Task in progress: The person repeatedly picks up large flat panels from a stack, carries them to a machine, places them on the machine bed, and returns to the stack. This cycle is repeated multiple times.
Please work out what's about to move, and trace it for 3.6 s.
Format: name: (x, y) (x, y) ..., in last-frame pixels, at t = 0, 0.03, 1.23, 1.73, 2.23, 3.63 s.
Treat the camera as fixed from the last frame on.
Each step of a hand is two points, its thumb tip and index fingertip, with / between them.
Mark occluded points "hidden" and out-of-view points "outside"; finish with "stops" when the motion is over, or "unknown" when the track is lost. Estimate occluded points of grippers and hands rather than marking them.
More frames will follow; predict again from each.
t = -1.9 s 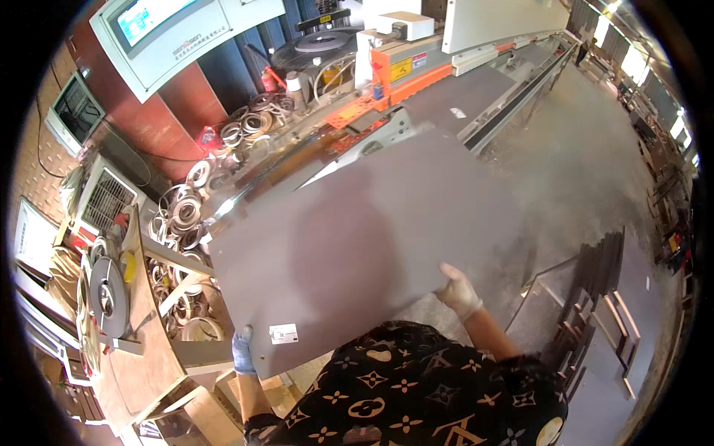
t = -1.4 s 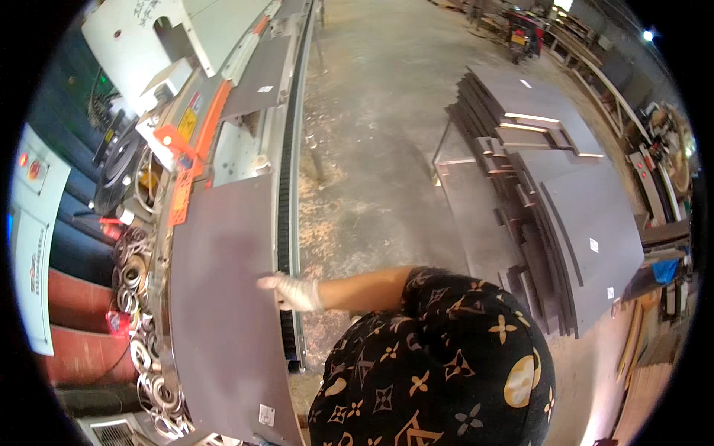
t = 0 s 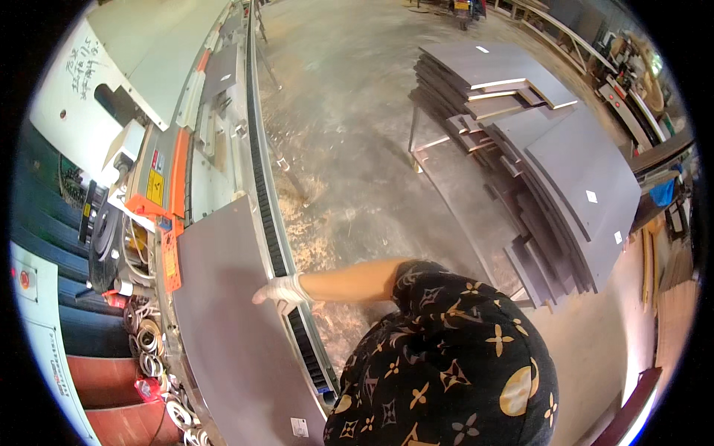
long grey rectangular panel: (240, 326) (238, 323) (367, 36) stops
L-shaped notched grey panel: (493, 65) (493, 65) (496, 57) (476, 97) (460, 111) (230, 365)
left hand: (272, 404)/(276, 402) (270, 403)/(274, 401) (279, 311)/(283, 308) (407, 169)/(412, 173) (380, 194)/(384, 200) outside/(290, 436)
right hand: (257, 301)/(264, 297) (254, 296)/(261, 292) (473, 96)/(469, 99) (480, 177)/(475, 172) (538, 117)/(545, 122) (316, 263)/(322, 235)

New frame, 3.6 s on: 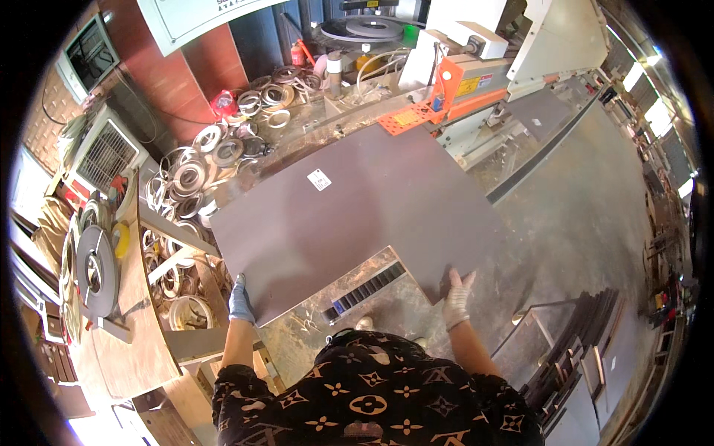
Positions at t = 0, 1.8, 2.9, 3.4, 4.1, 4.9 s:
L-shaped notched grey panel: (351, 212) (550, 132) stops
small grey rectangular panel: (621, 346) (630, 363) (597, 341) (528, 289) (440, 215) (472, 190)
left hand: (241, 273)/(252, 270) (408, 271)/(394, 257) (563, 334)/(561, 322) (407, 263)/(408, 254) (373, 199)/(374, 199) (398, 175)/(403, 175)
right hand: (456, 268)/(476, 265) (597, 364)/(596, 361) (580, 390)/(577, 378) (512, 332)/(508, 322) (416, 319)/(414, 308) (470, 268)/(462, 270)

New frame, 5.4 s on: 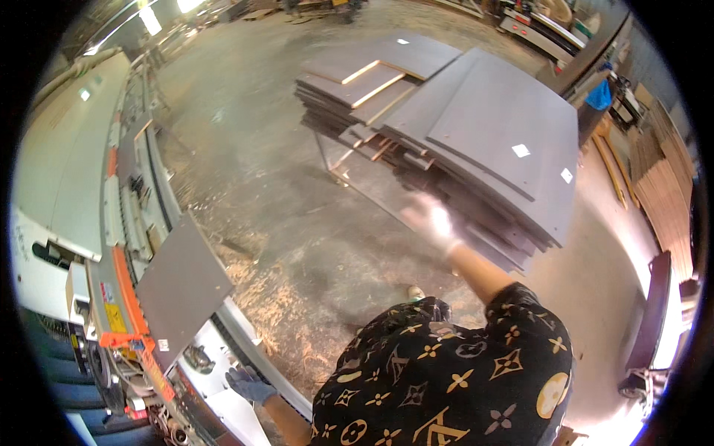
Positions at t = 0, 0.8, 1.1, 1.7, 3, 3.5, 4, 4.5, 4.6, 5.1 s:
medium grey rectangular panel: (502, 117) (507, 122) (477, 122) (402, 196) outside (220, 441) (217, 407) (193, 376) (109, 243) (109, 243)
left hand: (232, 371)/(227, 370) (446, 136)/(431, 128) (415, 185)/(399, 184) (354, 325)/(349, 313) outside outside outside (285, 424)/(281, 425) (283, 419)/(277, 422) (305, 400)/(289, 407)
right hand: (408, 216)/(408, 201) (523, 195)/(524, 187) (490, 241)/(487, 227) (502, 209)/(485, 216) (240, 395)/(240, 398) (226, 399)/(231, 400) (198, 360)/(205, 363) (284, 329)/(286, 329) (309, 312)/(312, 313) (345, 307)/(347, 309)

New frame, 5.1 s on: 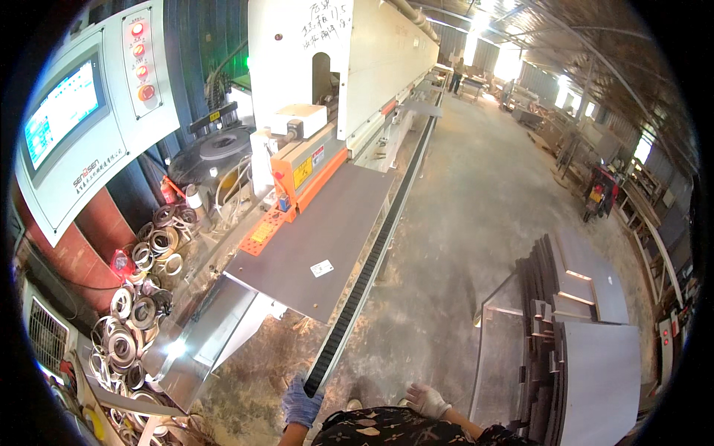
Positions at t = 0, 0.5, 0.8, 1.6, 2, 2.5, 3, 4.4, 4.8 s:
large wide grey panel: (600, 381) (600, 381) (600, 381) (600, 381) (600, 381) (600, 381) (600, 381) outside outside
left hand: (322, 390)/(302, 377) (322, 390)/(304, 377) (322, 390)/(303, 376) (322, 390)/(302, 375) (322, 389)/(303, 373) (313, 389)/(293, 372) (372, 379)/(373, 357) outside/(440, 445) outside
right hand: (416, 385)/(411, 387) (409, 389)/(402, 391) (408, 389)/(402, 392) (406, 388)/(401, 390) (406, 388)/(400, 390) (402, 393)/(394, 395) outside outside outside

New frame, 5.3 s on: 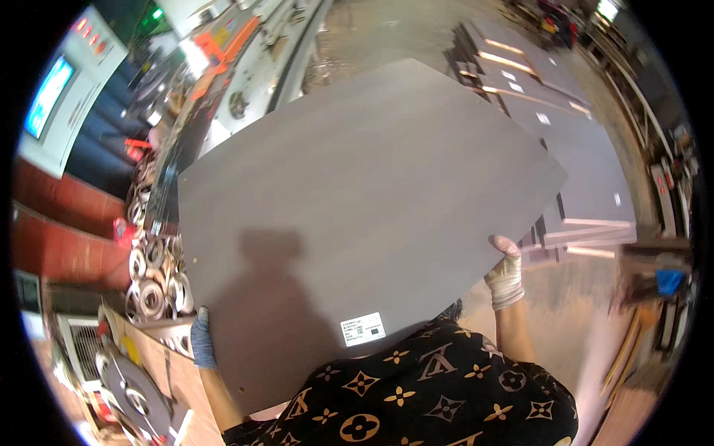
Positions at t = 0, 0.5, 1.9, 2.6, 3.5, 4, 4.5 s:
large wide grey panel: (363, 212) (274, 252) (245, 105) outside stops
narrow grey rectangular panel: (602, 178) (602, 178) (602, 178) (602, 178) (602, 178) (615, 168) (608, 176)
left hand: (203, 308)/(209, 301) (225, 382)/(232, 371) (249, 285)/(258, 273) (307, 274)/(314, 273) (342, 251)/(351, 251) (371, 247)/(372, 250) (380, 242)/(381, 245)
right hand: (499, 241)/(491, 226) (439, 172)/(427, 161) (326, 144)/(321, 153) (439, 269)/(434, 271) (552, 254)/(550, 253) (561, 221)/(575, 213) (598, 251)/(598, 252)

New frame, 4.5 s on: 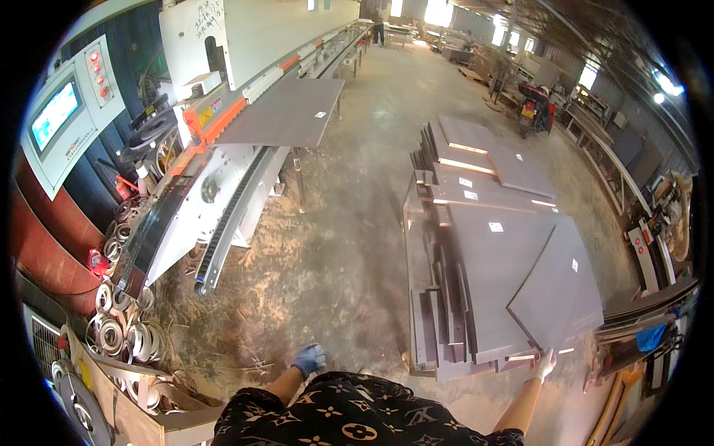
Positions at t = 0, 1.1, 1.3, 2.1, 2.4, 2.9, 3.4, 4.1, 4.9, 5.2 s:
narrow grey rectangular panel: (554, 284) (472, 326) (447, 328) (183, 248) (155, 232) (142, 214) (148, 187) (152, 169) (215, 142) (215, 142)
large grey rectangular panel: (502, 262) (502, 262) (502, 262) (502, 262) (502, 262) (502, 262) (502, 262) (502, 262) (506, 266) (518, 274)
left hand: (316, 345)/(316, 348) (422, 340)/(425, 339) (397, 335)/(391, 329) (183, 326)/(186, 323) (164, 310)/(166, 307) (186, 279)/(176, 256) (188, 260)/(183, 237) (192, 250)/(186, 227) (231, 228)/(226, 207) (285, 274)/(283, 256)
right hand: (551, 350)/(552, 349) (476, 367)/(467, 359) (492, 364)/(481, 355) (256, 252)/(253, 256) (210, 231)/(208, 233) (197, 239)/(197, 239) (234, 234)/(234, 236) (313, 278)/(309, 280) (456, 351)/(468, 358) (487, 353)/(494, 361)

